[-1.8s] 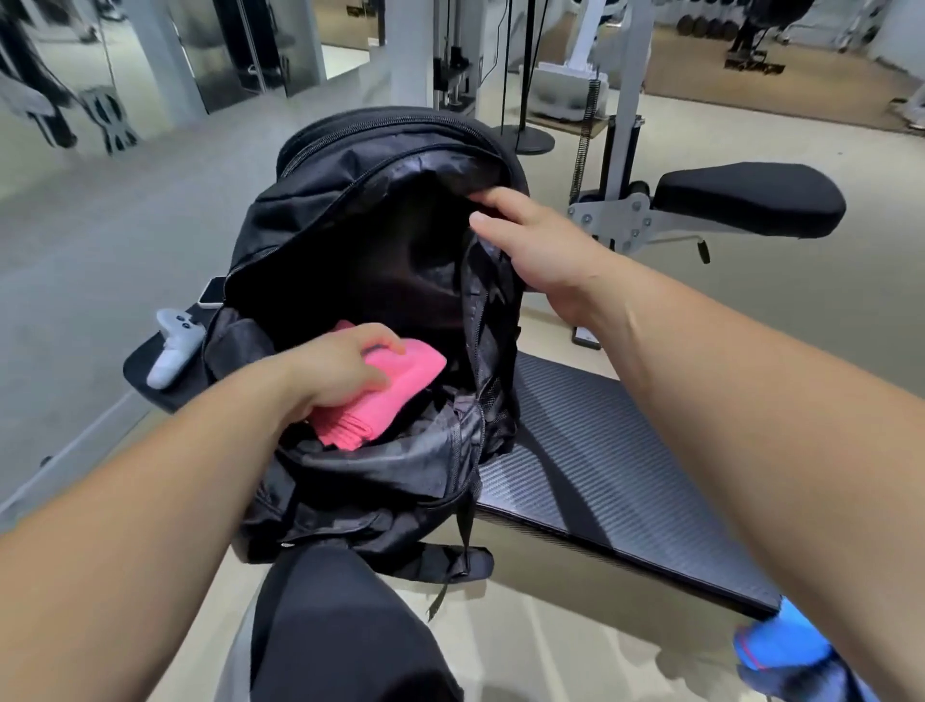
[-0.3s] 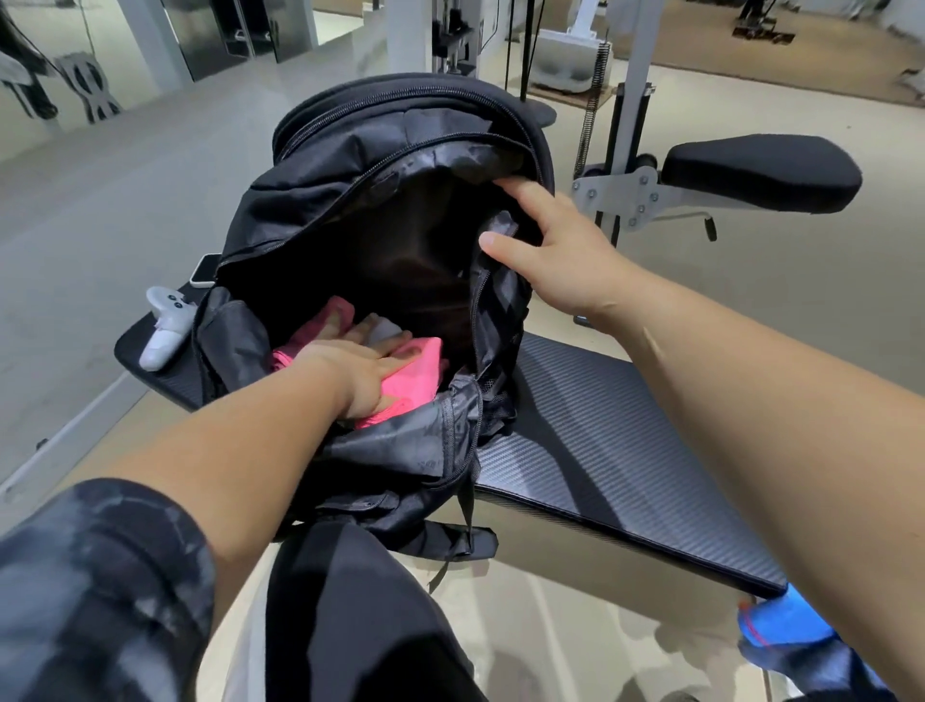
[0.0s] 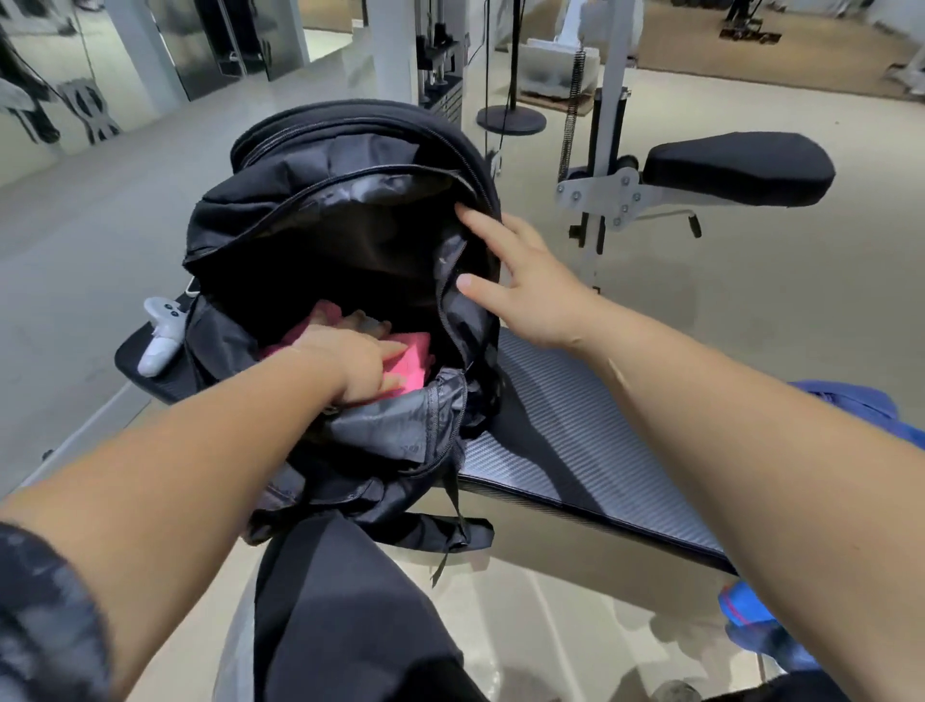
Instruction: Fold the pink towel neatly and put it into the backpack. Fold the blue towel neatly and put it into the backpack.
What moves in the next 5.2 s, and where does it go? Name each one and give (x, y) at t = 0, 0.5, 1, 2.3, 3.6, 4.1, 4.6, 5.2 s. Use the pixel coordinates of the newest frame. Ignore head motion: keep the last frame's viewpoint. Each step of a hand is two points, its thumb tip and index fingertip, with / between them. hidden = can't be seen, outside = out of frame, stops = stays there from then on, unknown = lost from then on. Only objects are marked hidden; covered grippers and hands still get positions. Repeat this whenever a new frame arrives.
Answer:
pink towel: (405, 365) (432, 367) stops
blue towel: (853, 402) (853, 402) (853, 402) outside outside (821, 624) (912, 658) (782, 483)
black backpack: (347, 311) (360, 344) stops
left hand: (403, 375)/(405, 340) (675, 429)/(645, 422) (847, 544)/(817, 507) (889, 523)/(858, 502) (796, 458)/(787, 478) (693, 381)/(671, 400) (631, 438)/(629, 454) (633, 345)/(623, 348)
right hand: (461, 278)/(459, 210) (679, 427)/(680, 391) (891, 538)/(906, 519) (917, 545)/(909, 531) (868, 542)/(883, 556) (861, 577)/(919, 608) outside (913, 401)/(921, 432)

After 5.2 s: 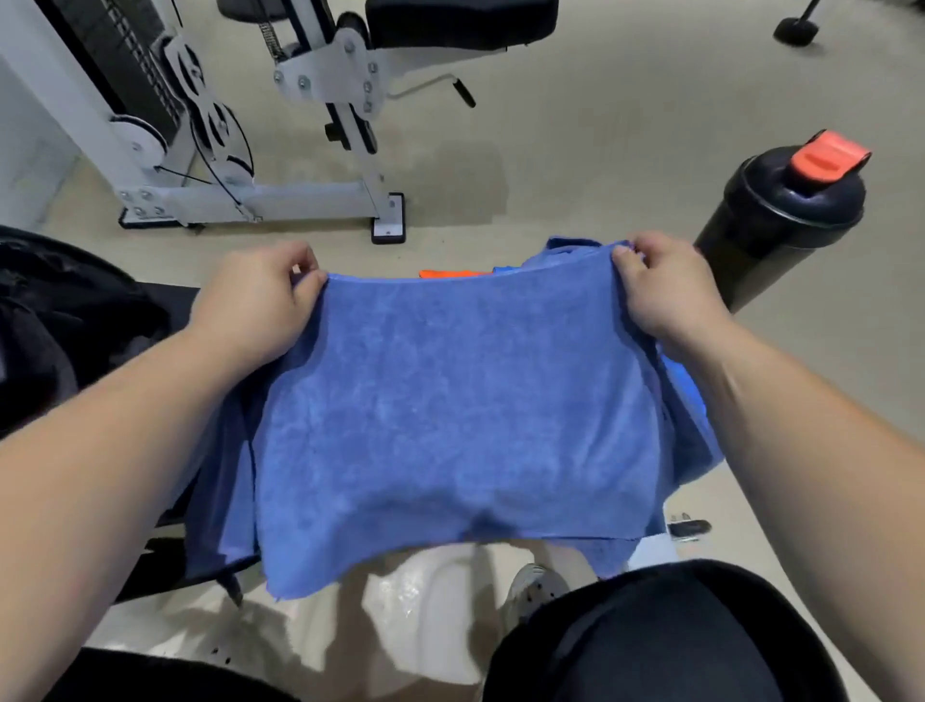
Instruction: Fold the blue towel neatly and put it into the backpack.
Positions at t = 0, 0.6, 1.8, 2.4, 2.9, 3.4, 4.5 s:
blue towel: (462, 405) (440, 396) (426, 390) (416, 378) (467, 378) (451, 380) (415, 382)
left hand: (320, 269)/(312, 277) (374, 293)/(368, 263) (250, 452)/(232, 434) (201, 409)/(193, 417) (261, 453)/(258, 446) (223, 440)/(205, 438) (98, 443)/(117, 406)
right hand: (623, 244)/(632, 279) (479, 293)/(497, 260) (348, 432)/(364, 379) (209, 451)/(186, 382) (320, 373)/(340, 365) (324, 286)/(325, 302) (231, 228)/(221, 236)

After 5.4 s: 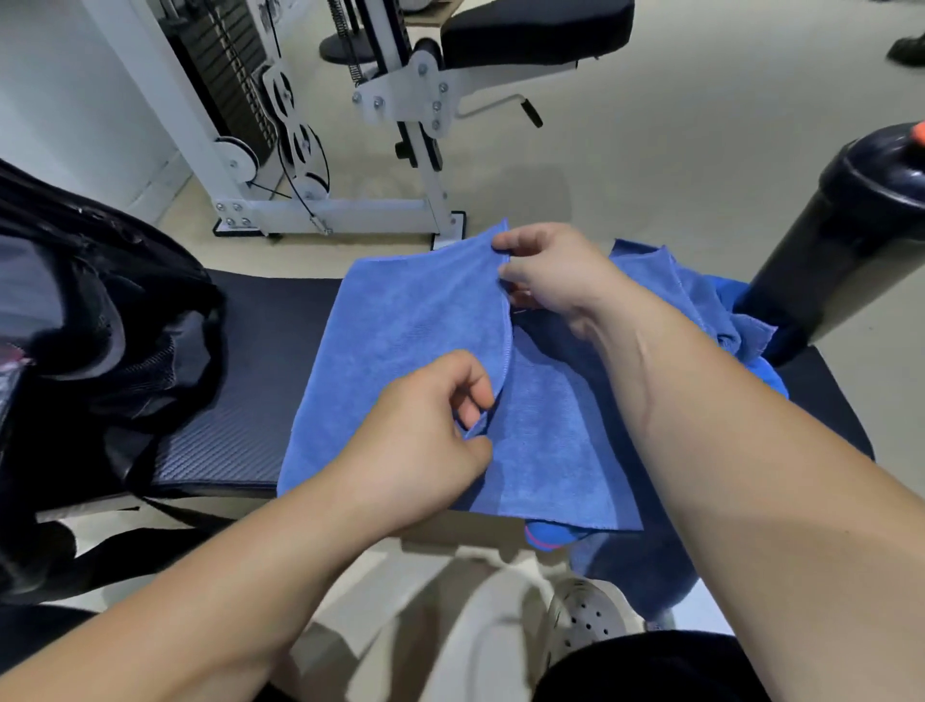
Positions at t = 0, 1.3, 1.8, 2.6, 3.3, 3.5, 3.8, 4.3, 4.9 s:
blue towel: (470, 376) (400, 385) (383, 393) (384, 385) (436, 392) (437, 394) (446, 392) (415, 412) (417, 434)
left hand: (472, 438)/(483, 411) (296, 442)/(273, 369) (449, 473)/(388, 478) (371, 466)/(370, 461) (585, 483)/(579, 478) (609, 471)/(588, 483) (453, 366)/(433, 336) (420, 468)/(383, 373) (377, 422)/(369, 359)
right hand: (507, 277)/(494, 248) (306, 349)/(327, 296) (413, 331)/(423, 304) (414, 296)/(414, 269) (538, 319)/(552, 295) (538, 322)/(554, 290) (460, 354)/(477, 296) (425, 460)/(452, 360) (467, 391)/(484, 343)

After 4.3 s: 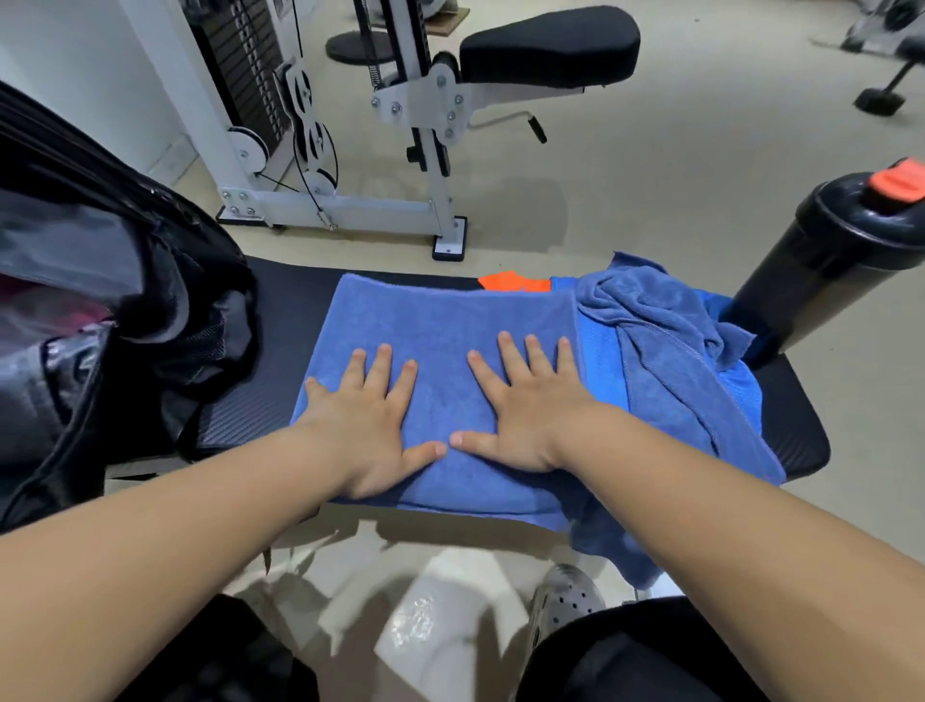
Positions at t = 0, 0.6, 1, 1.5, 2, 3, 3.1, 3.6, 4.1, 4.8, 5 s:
blue towel: (441, 394) (440, 413) (446, 412) (446, 412) (444, 408) (456, 382) (457, 391) (454, 404) stops
left hand: (446, 441)/(410, 358) (411, 398)/(397, 345) (370, 350)/(370, 331) (356, 325)/(360, 304) (343, 332)/(349, 313) (333, 333)/(334, 328) (325, 374)/(335, 366) (298, 434)/(318, 425) (334, 375)/(312, 395) (361, 381)/(343, 323) (360, 389)/(337, 353)
right hand: (451, 435)/(473, 350) (489, 376)/(501, 337) (550, 330)/(537, 321) (549, 331)/(551, 327) (553, 324)/(553, 324) (577, 348)/(586, 344) (579, 387)/(595, 384) (582, 456)/(592, 448) (533, 410)/(560, 413) (448, 417)/(465, 342) (419, 411)/(438, 336)

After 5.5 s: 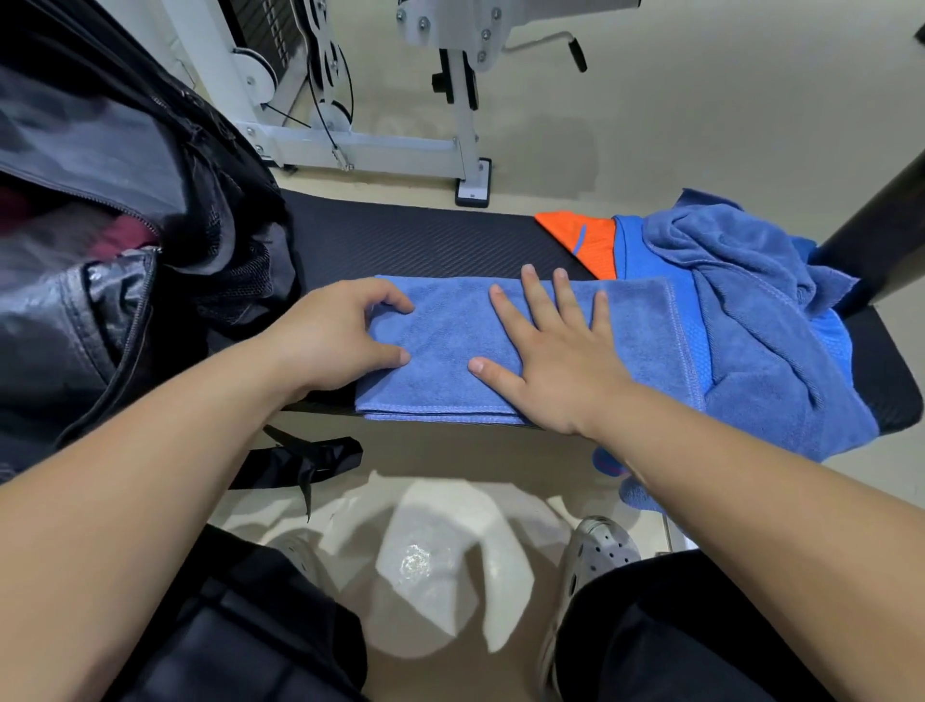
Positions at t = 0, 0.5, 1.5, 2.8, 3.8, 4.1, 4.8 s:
blue towel: (523, 347) (526, 349) (563, 336) (537, 333) (518, 374) (526, 380) (516, 288)
left hand: (412, 354)/(415, 311) (393, 344)/(411, 307) (558, 299)/(575, 246) (567, 389)/(586, 307) (492, 372)/(480, 271) (495, 373)/(485, 318) (457, 275)/(459, 257)
right hand: (474, 358)/(498, 284) (477, 359)/(498, 283) (624, 306)/(595, 289) (596, 306)/(571, 273) (551, 375)/(522, 271) (567, 390)/(533, 310) (564, 271)/(561, 239)

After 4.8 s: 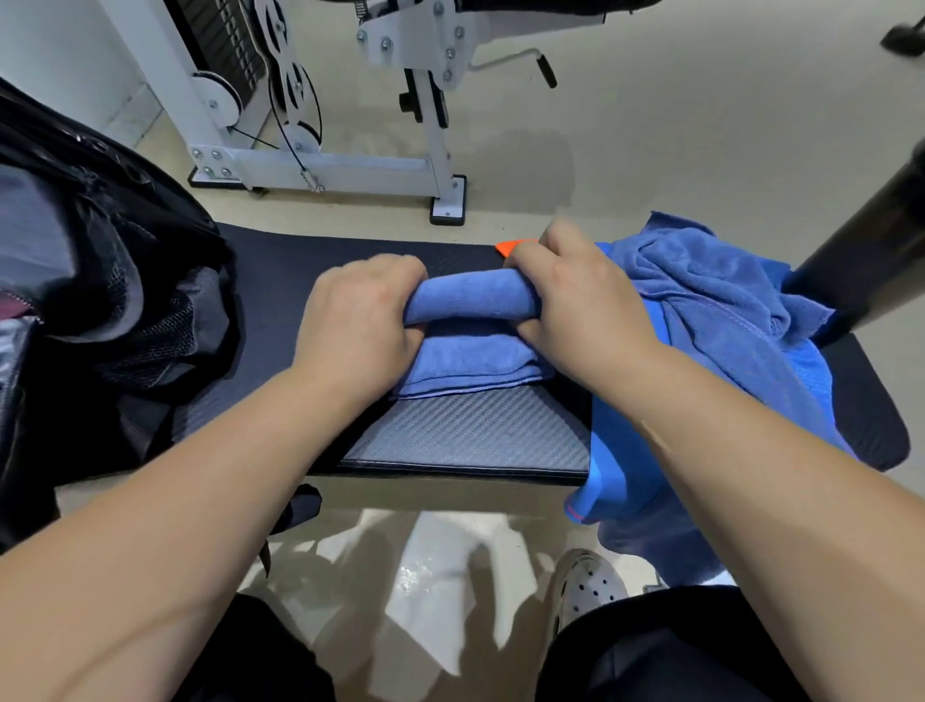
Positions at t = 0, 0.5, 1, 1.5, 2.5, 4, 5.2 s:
blue towel: (471, 330) (473, 351) (476, 354) (489, 350) (304, 468) outside outside
black backpack: (98, 297) (98, 297) (98, 297) (98, 297) (98, 297) outside outside
left hand: (406, 319)/(407, 300) (455, 432)/(436, 337) (475, 327)/(462, 275) (505, 330)/(509, 264) (323, 451)/(338, 363) outside outside
right hand: (522, 310)/(518, 275) (525, 413)/(517, 336) (568, 487)/(516, 349) (551, 461)/(528, 320) (391, 454)/(341, 343) outside outside

